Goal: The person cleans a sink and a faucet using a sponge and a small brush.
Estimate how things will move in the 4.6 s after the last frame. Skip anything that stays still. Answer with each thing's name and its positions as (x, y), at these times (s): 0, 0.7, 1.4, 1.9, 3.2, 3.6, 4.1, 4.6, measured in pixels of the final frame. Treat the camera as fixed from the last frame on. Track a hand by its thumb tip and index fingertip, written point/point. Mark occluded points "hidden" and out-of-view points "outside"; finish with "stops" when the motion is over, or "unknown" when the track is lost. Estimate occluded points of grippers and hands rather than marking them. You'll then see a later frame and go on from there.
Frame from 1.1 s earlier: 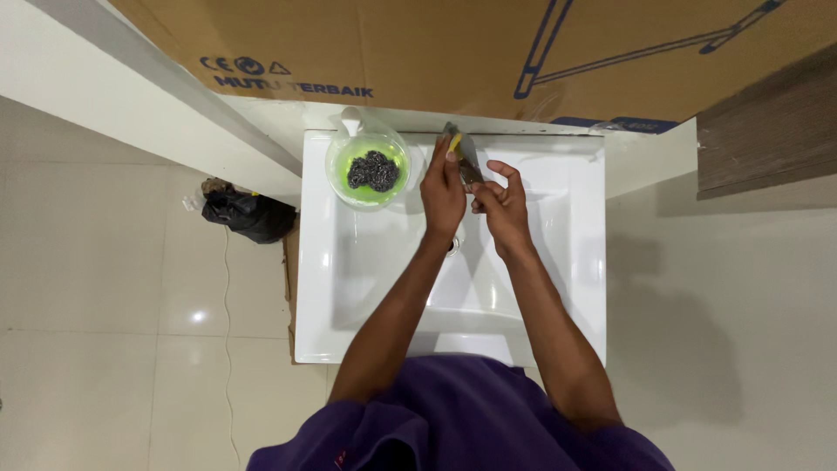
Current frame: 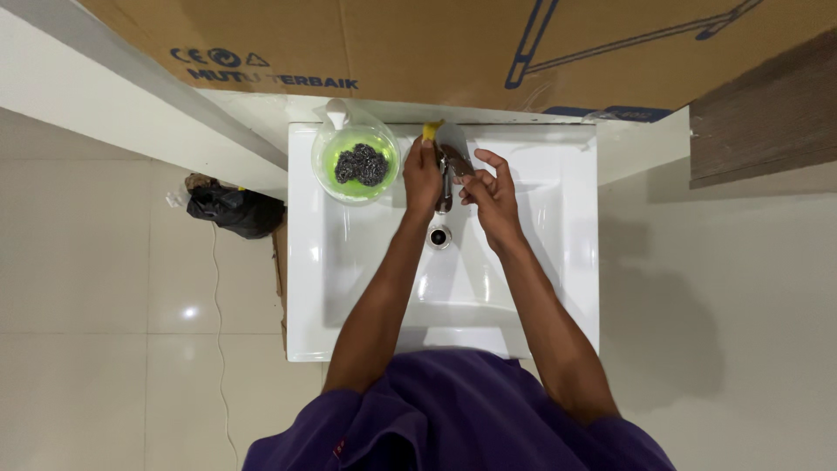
yellow and green sponge: (429, 132) (426, 139) (441, 175) (441, 197) (432, 182) (430, 157) (435, 166) (439, 171)
left hand: (425, 141)/(438, 141) (421, 148)/(434, 155) (435, 185)/(438, 165) (433, 215)/(444, 201) (439, 194)/(427, 170) (434, 169)/(431, 148) (435, 188)/(427, 162) (442, 189)/(429, 160)
right hand: (468, 179)/(477, 155) (467, 179)/(475, 154) (466, 179)/(468, 162) (458, 181)/(461, 159) (452, 187)/(456, 157) (454, 183)/(463, 151) (468, 174)/(474, 148) (465, 172)/(470, 145)

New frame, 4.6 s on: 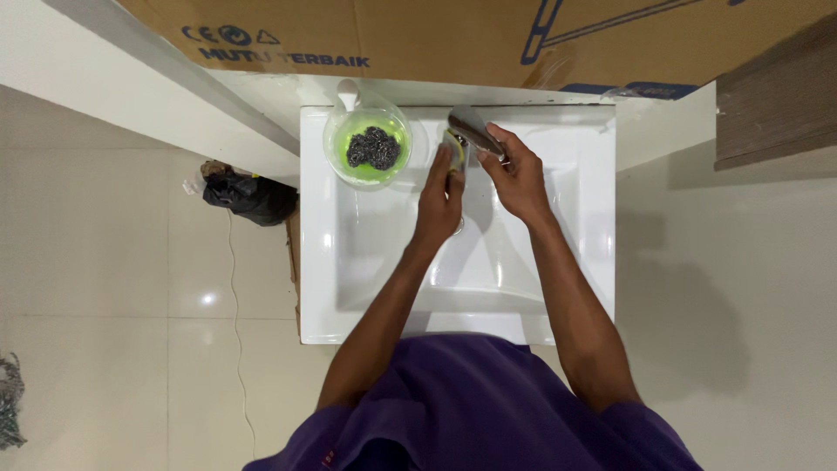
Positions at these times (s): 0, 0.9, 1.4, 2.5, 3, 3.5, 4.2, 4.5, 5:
yellow and green sponge: (455, 154) (460, 168) (462, 175) (465, 158) (462, 166) (464, 178) (466, 178) (466, 151) (467, 191)
left hand: (458, 173)/(445, 144) (476, 202)/(464, 166) (463, 201)/(467, 176) (471, 173)/(475, 156) (462, 178)/(465, 163) (463, 192)/(468, 182) (466, 192)/(472, 180) (473, 167)/(476, 151) (466, 207)/(473, 195)

